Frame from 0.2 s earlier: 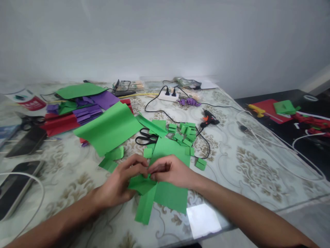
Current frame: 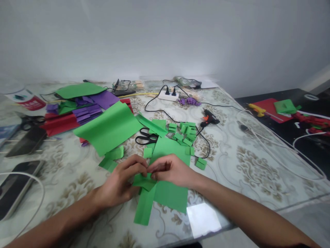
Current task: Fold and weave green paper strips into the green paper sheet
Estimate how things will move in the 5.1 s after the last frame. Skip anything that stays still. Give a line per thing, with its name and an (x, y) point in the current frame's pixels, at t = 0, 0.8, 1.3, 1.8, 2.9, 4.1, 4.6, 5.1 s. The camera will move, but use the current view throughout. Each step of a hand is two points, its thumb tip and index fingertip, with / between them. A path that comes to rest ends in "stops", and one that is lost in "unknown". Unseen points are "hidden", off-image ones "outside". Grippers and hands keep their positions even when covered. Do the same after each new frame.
creased green paper strip: (145, 191) (146, 189) (145, 193) (145, 189) (147, 185) (151, 192) (153, 183) (155, 183)
left hand: (133, 182)/(147, 178) (142, 189)/(150, 177) (141, 179)/(149, 172) (139, 175)/(149, 169) (143, 177)/(147, 172) (144, 178)/(151, 174) (146, 171)/(150, 171) (143, 172)/(149, 171)
right hand: (150, 180)/(146, 173) (148, 175)/(149, 171) (147, 175)/(151, 169) (148, 173)/(151, 167) (147, 176)/(152, 166) (151, 177)/(148, 170) (154, 168)/(149, 162) (153, 166)/(153, 159)

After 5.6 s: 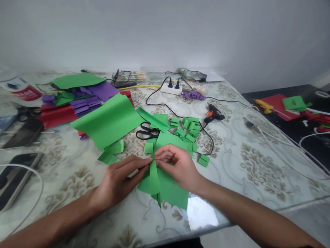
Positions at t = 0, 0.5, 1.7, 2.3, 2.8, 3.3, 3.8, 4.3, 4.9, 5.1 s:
creased green paper strip: (153, 180) (152, 182) (154, 187) (156, 186) (154, 186) (151, 190) (153, 191) (151, 190) (149, 196) (152, 193)
left hand: (144, 167)/(154, 161) (143, 168)/(154, 161) (149, 166)/(149, 171) (149, 165)/(148, 172) (149, 167)/(149, 175) stops
right hand: (151, 163)/(156, 156) (151, 164)/(154, 157) (154, 166)/(154, 164) (151, 168)/(154, 161) (147, 173)/(156, 158) (148, 173)/(156, 161) (147, 174)/(156, 164) (149, 176)/(154, 162) (148, 176)/(155, 163) (149, 170)/(153, 162)

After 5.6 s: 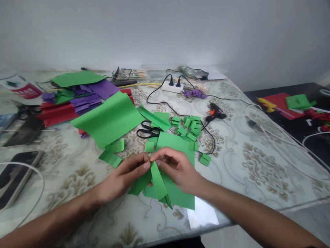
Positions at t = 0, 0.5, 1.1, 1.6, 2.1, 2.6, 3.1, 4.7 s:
creased green paper strip: (154, 180) (153, 185) (151, 186) (154, 187) (154, 187) (154, 186) (154, 186) (150, 176)
left hand: (152, 164)/(151, 173) (151, 167)/(154, 171) (152, 168)/(152, 173) (153, 170)/(151, 174) (153, 171)/(152, 175) (152, 169)/(151, 175) (152, 168)/(149, 175) unknown
right hand: (153, 161)/(151, 162) (154, 168)/(150, 167) (152, 169)/(149, 171) (153, 170)/(150, 173) (153, 170)/(150, 174) (151, 169)/(150, 172) (148, 174)/(151, 173) (154, 164)/(155, 162)

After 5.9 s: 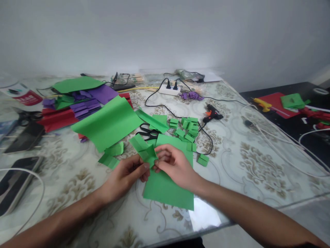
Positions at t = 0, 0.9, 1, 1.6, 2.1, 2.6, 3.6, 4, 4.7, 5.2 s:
creased green paper strip: (146, 152) (148, 151) (148, 151) (150, 151) (151, 152) (149, 151) (155, 151) stops
left hand: (152, 164)/(148, 175) (150, 166)/(146, 172) (150, 166)/(146, 170) (150, 170)/(149, 172) (149, 170)/(149, 172) (151, 169)/(149, 170) (151, 166)/(146, 164) stops
right hand: (154, 162)/(155, 153) (148, 166)/(149, 164) (148, 164)/(150, 160) (148, 164)/(152, 155) (148, 164)/(159, 164) (150, 164)/(159, 172) (145, 173)/(158, 175) (143, 175)/(157, 175) (147, 163)/(159, 173) (149, 161)/(159, 171)

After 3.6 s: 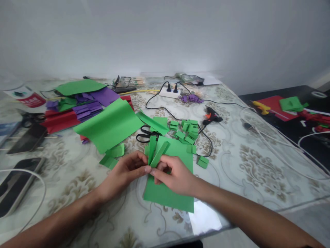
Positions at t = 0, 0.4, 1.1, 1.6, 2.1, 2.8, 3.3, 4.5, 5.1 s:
creased green paper strip: (155, 152) (155, 152) (153, 152) (154, 152) (155, 152) (152, 167) (153, 166) (150, 169) (150, 168)
left hand: (152, 167)/(147, 166) (152, 167)/(146, 166) (151, 164)/(147, 167) (151, 165)/(147, 166) (150, 163)/(146, 165) (149, 162)/(151, 162) (147, 158)/(147, 164) (149, 164)/(152, 165) (148, 168)/(151, 168)
right hand: (146, 174)/(158, 177) (143, 176)/(158, 177) (148, 165)/(159, 174) (149, 162)/(159, 172) (150, 163)/(157, 171) (154, 166)/(148, 164) (151, 169)/(153, 165) (155, 166)/(151, 168) (155, 169)/(151, 171)

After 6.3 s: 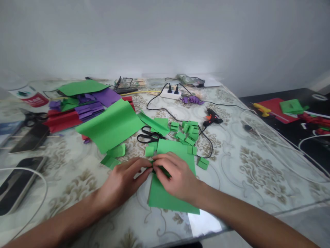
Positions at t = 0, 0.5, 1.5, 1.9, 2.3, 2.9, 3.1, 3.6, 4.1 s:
creased green paper strip: (160, 170) (160, 181) (162, 187) (158, 187) (156, 188) (154, 190) stops
right hand: (155, 166)/(152, 169) (156, 158)/(155, 166) (151, 164)/(147, 160) (151, 164)/(148, 164) (151, 166)/(149, 163) (150, 169)/(149, 166) stops

